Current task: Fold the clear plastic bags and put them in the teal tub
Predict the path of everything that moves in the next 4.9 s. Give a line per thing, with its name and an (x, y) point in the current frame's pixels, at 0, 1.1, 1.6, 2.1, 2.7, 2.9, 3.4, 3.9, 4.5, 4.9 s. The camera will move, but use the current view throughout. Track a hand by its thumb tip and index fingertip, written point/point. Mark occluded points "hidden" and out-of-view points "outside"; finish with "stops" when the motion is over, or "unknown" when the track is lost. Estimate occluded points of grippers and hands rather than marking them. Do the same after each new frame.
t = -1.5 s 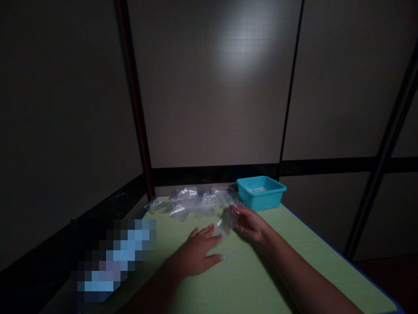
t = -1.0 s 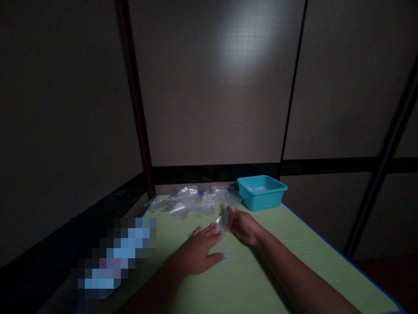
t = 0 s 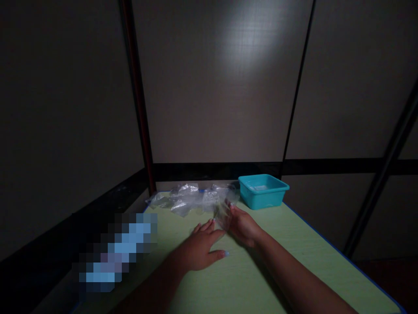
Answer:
small clear plastic bag: (219, 222) (209, 222) (211, 227) (206, 235) stops
left hand: (225, 256)/(225, 232) (224, 256)/(225, 234) (219, 235)/(219, 226) (197, 206)/(199, 215) (201, 229)/(201, 224) (203, 241)/(204, 228) (200, 249)/(201, 223) (199, 248)/(200, 221) (203, 253)/(201, 218) (204, 251)/(202, 218)
right hand: (228, 205)/(222, 203) (218, 229)/(212, 209) (221, 229)/(211, 210) (222, 234)/(208, 218) (223, 235)/(208, 219) (222, 236)/(209, 216) (225, 237)/(210, 214) (225, 237)/(211, 214) (225, 238)/(214, 210) (216, 232)/(210, 214)

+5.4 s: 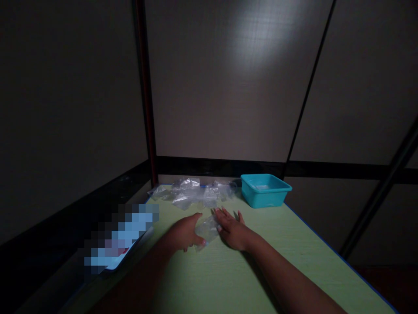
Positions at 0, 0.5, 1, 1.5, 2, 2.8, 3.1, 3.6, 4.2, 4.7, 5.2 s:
small clear plastic bag: (207, 231) (206, 234) (211, 230) (214, 228) (215, 229) (215, 229) (215, 228) (213, 229) (210, 230) stops
left hand: (203, 243)/(202, 214) (204, 229)/(200, 209) (215, 238)/(214, 214) (215, 238)/(217, 219) (216, 240)/(218, 221) unknown
right hand: (220, 229)/(215, 209) (216, 230)/(209, 217) (219, 227)/(214, 211) (228, 232)/(221, 207) (226, 233)/(221, 207) (228, 228)/(221, 208) (225, 228)/(222, 206) (220, 227)/(221, 205) (217, 227)/(212, 211) (215, 230)/(211, 215) (219, 227)/(217, 212)

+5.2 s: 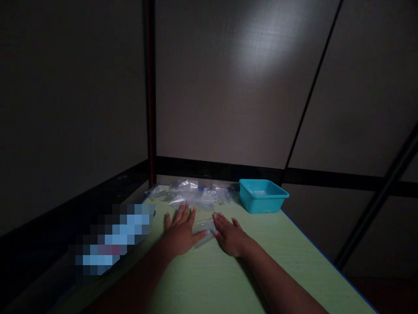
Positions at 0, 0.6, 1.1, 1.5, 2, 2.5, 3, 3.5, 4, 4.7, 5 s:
left hand: (206, 232)/(195, 210) (207, 234)/(204, 214) (207, 234)/(201, 212) (204, 234)/(199, 213) (198, 222)/(197, 217) (207, 235)/(205, 223) (212, 253)/(215, 231) (211, 254)/(214, 231) (212, 251)/(215, 229) (210, 249)/(215, 229) (208, 231)/(211, 216)

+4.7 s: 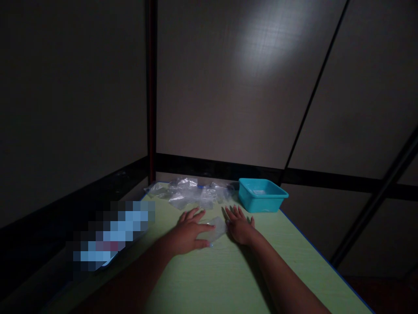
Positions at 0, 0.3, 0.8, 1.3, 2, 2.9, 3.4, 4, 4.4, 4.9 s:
small clear plastic bag: (212, 231) (211, 232) (213, 229) (215, 229) (214, 229) (214, 229) (217, 226) (219, 221) stops
left hand: (209, 247)/(214, 227) (207, 229)/(210, 214) (210, 247)/(217, 234) (208, 246)/(217, 234) (209, 246)/(217, 234) (209, 247)/(217, 237) (216, 245)/(220, 220) (213, 234)/(220, 216) (214, 233)/(224, 220) (212, 231)/(221, 221)
right hand: (228, 221)/(226, 208) (224, 220)/(223, 210) (244, 200)/(238, 201) (245, 204)/(239, 206) (240, 205)/(235, 208) (228, 209)/(224, 216) (230, 207)/(225, 213) (235, 203)/(229, 205) (235, 203)/(230, 204) (231, 222)/(227, 212)

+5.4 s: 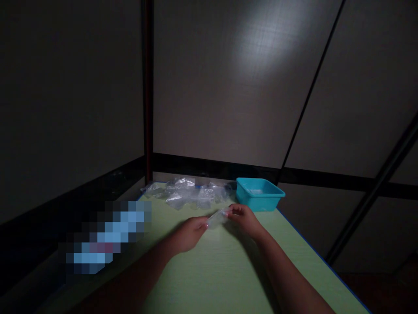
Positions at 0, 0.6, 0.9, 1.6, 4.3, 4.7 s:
small clear plastic bag: (217, 219) (217, 219) (217, 230) (218, 232) stops
left hand: (211, 225)/(216, 224) (207, 218)/(211, 221) (205, 220)/(205, 222) (206, 233)/(211, 220) (206, 235)/(208, 222) (206, 237)/(210, 220)
right hand: (225, 214)/(227, 217) (229, 209)/(232, 212) (224, 217)/(228, 221) (228, 222)/(227, 218) (229, 219)/(227, 222) (234, 214)/(232, 215)

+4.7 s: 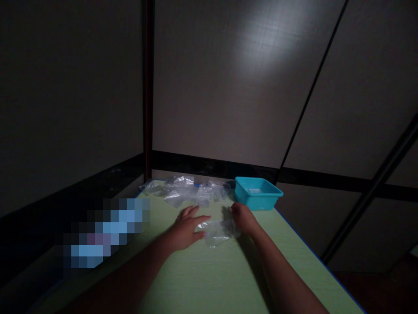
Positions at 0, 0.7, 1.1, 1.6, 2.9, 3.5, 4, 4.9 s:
small clear plastic bag: (217, 232) (215, 233) (213, 233) (212, 233) (210, 234) (208, 236) (207, 236) (212, 231)
left hand: (204, 235)/(208, 218) (206, 226)/(208, 221) (204, 220)/(206, 219) (205, 220)/(206, 220) (203, 233)/(208, 226) (201, 229)/(204, 228) (198, 229)/(206, 225) (210, 230)/(208, 232)
right hand: (232, 213)/(230, 214) (229, 209)/(232, 223) (224, 223)/(224, 236) (225, 224)/(217, 230) (220, 229)/(216, 228) (212, 232)/(210, 229) (213, 238)/(210, 233) (216, 232)/(213, 229)

